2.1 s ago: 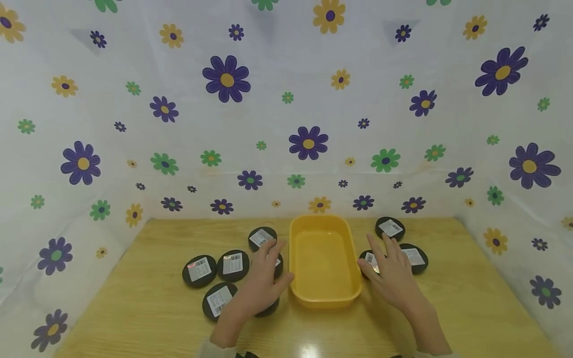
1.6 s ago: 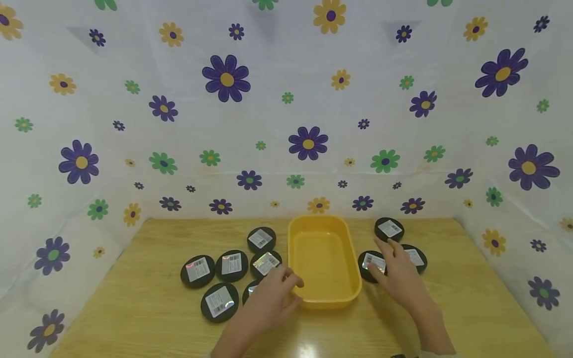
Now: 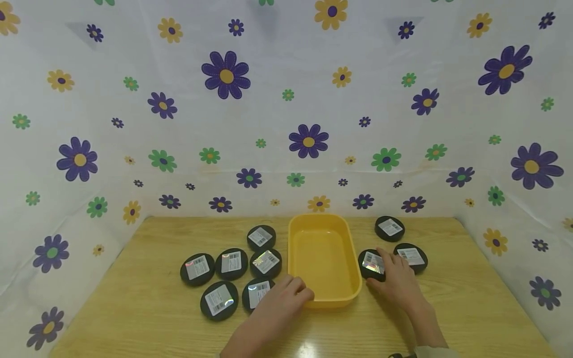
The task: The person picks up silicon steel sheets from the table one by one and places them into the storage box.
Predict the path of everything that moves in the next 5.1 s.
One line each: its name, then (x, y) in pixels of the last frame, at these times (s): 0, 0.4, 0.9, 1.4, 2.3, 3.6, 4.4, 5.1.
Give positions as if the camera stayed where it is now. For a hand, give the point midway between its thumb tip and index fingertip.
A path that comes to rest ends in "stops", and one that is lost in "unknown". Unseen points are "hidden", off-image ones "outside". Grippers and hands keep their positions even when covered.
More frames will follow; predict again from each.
black round disc with white label: (373, 265) (373, 265) (372, 263) (373, 256) (368, 243) (332, 262) (325, 271) (322, 276)
right hand: (359, 259) (360, 258) (359, 257) (363, 251) (359, 239) (324, 256) (316, 264) (312, 267)

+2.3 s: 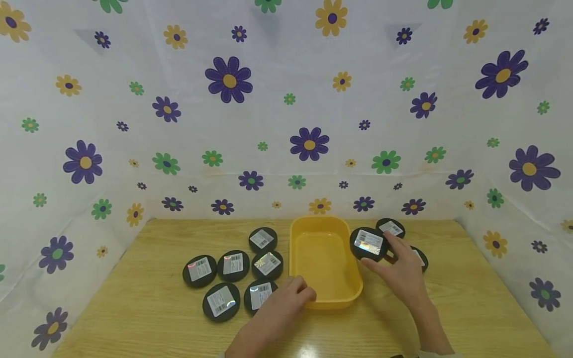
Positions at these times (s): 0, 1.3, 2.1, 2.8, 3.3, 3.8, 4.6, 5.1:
black round disc with white label: (369, 244) (332, 262) (326, 272) (323, 277) (319, 283) (315, 287) stops
right hand: (359, 240) (325, 257) (317, 266) (313, 268) (310, 275) (311, 276) (311, 270) (313, 270)

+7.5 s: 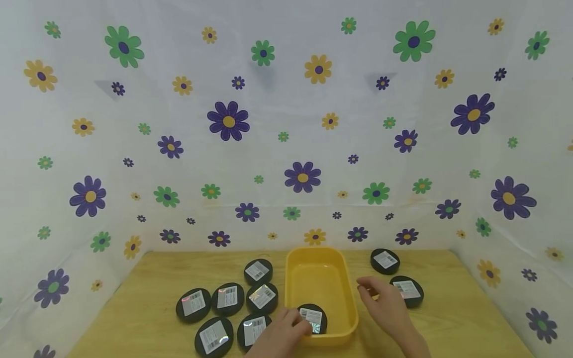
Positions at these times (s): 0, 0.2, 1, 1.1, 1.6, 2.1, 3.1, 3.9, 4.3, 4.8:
right hand: (345, 278) (352, 277) (381, 275) (385, 275) (392, 282) (396, 284) (393, 286) (391, 282) (392, 283) (390, 289)

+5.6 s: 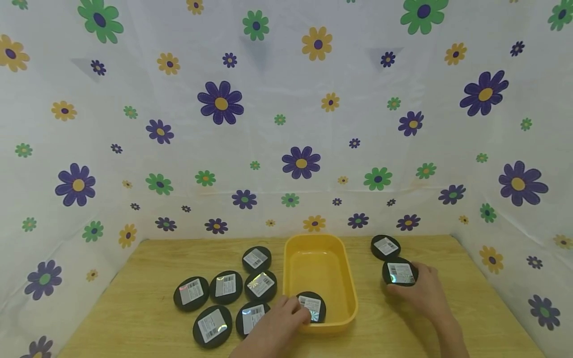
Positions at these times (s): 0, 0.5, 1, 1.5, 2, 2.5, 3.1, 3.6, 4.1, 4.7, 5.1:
black round disc with white label: (400, 272) (388, 266) (375, 266) (352, 274) (333, 281) (320, 289) (312, 296) (310, 296) (309, 297) (309, 303) (308, 305)
right hand: (385, 269) (374, 262) (362, 262) (340, 269) (321, 275) (308, 283) (300, 289) (297, 286) (300, 278) (303, 282) (305, 286)

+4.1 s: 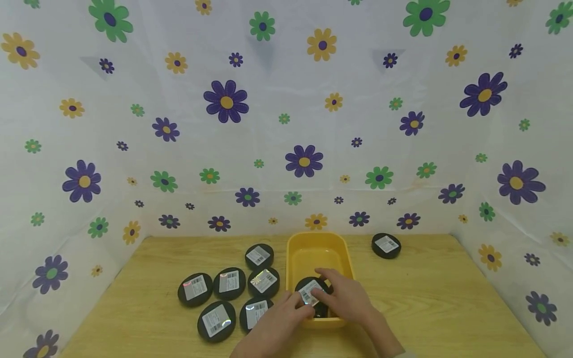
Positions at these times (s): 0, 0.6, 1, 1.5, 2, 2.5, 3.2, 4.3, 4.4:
right hand: (303, 275) (305, 278) (308, 283) (309, 284) (309, 285) (310, 280) (312, 278) (339, 251) (346, 247)

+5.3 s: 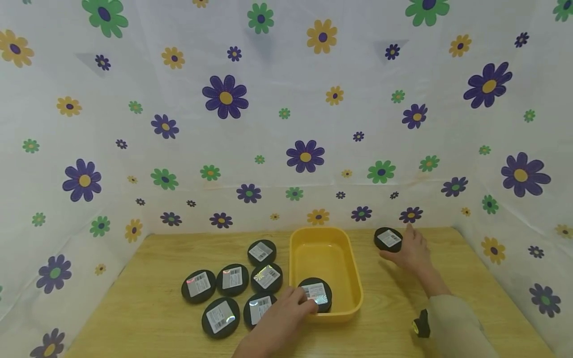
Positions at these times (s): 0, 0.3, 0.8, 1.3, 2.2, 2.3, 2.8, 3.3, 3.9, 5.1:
black round disc with white label: (388, 239) (388, 239) (388, 239) (388, 239) (389, 240) (389, 242) (390, 243) (391, 247) (359, 266) (330, 291)
right hand: (380, 235) (382, 238) (380, 238) (377, 233) (376, 233) (377, 234) (377, 234) (379, 237) (345, 258) (313, 287)

